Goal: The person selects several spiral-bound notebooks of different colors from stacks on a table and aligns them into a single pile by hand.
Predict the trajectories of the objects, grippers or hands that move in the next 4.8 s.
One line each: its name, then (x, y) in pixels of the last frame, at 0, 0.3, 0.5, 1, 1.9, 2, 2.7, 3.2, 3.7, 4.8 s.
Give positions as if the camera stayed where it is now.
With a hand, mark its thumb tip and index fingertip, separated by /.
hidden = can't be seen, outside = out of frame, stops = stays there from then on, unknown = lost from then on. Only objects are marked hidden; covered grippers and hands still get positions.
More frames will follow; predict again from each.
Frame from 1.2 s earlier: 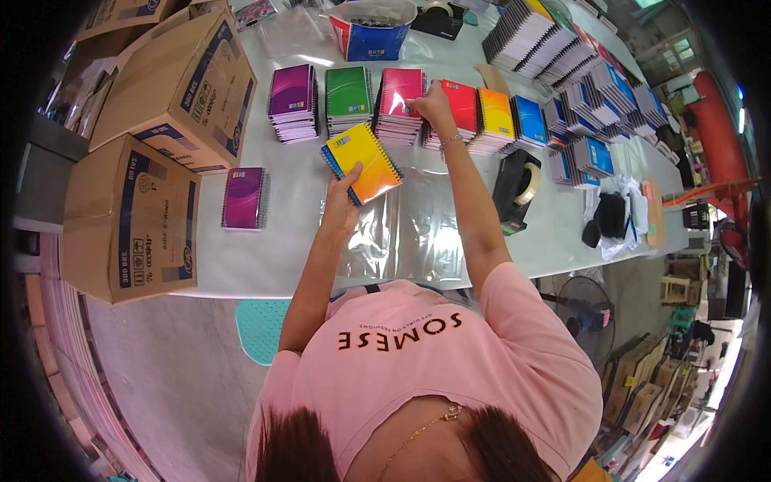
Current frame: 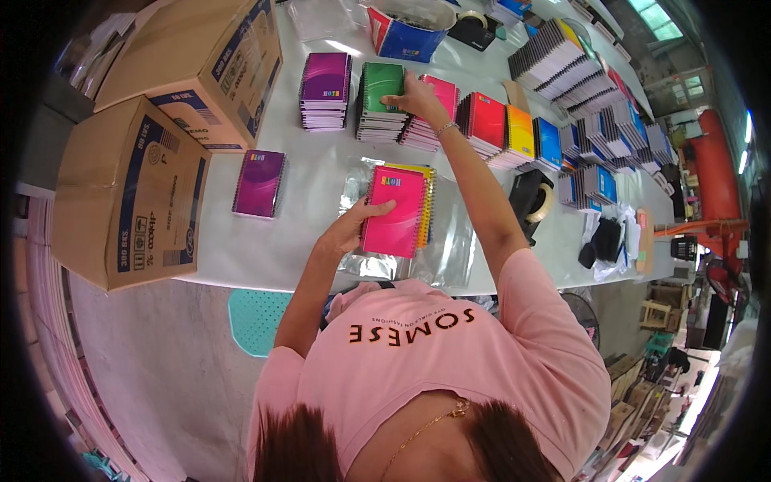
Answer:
bunch of spiral notebooks, including yellow and blue: (404, 208) (385, 188) (384, 193) (423, 239) (423, 222) (424, 219) (422, 218) (418, 212) (411, 209) (337, 201)
pink spiral notebook: (394, 211) (379, 192) (377, 195) (437, 242) hidden hidden hidden hidden hidden hidden
green spiral notebook: (382, 87) (386, 84) (393, 133) (409, 237) (423, 226) (426, 223) (444, 241) (440, 223) (436, 218) hidden
red spiral notebook: (487, 119) (487, 119) (487, 119) (487, 119) (481, 118) (484, 119) (424, 210) (407, 217) (402, 214) (333, 200)
left hand: (391, 201)/(401, 196) (377, 182)/(383, 177) (350, 164)/(372, 166) (411, 230)/(419, 229) (410, 207)/(422, 212) (411, 203)/(423, 207) (365, 166)/(414, 186) (404, 201)/(411, 200) (399, 198)/(407, 196) (298, 187)/(325, 179)
right hand: (383, 102)/(404, 75) (386, 94)/(401, 68) (404, 123)/(405, 89) (457, 123)/(481, 108) (459, 122)/(466, 114) (468, 121)/(473, 115) (458, 209)/(446, 202) (514, 154)/(520, 127) (474, 137)/(478, 116) (344, 112)/(324, 93)

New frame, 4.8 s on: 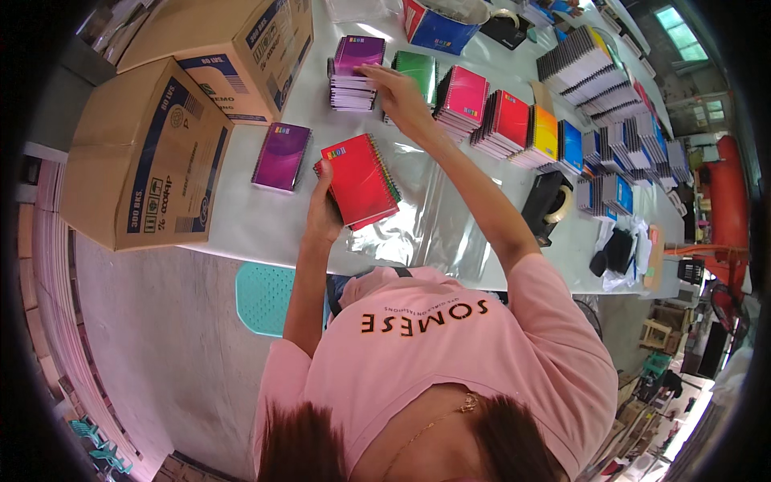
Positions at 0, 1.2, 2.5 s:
bunch of spiral notebooks, including yellow and blue: (360, 181) (442, 211) (467, 217)
left hand: (323, 163)/(350, 158) (428, 235)/(432, 180) (449, 209)/(442, 188)
right hand: (375, 93)/(357, 72) (441, 234)/(463, 192) (489, 246)/(489, 204)

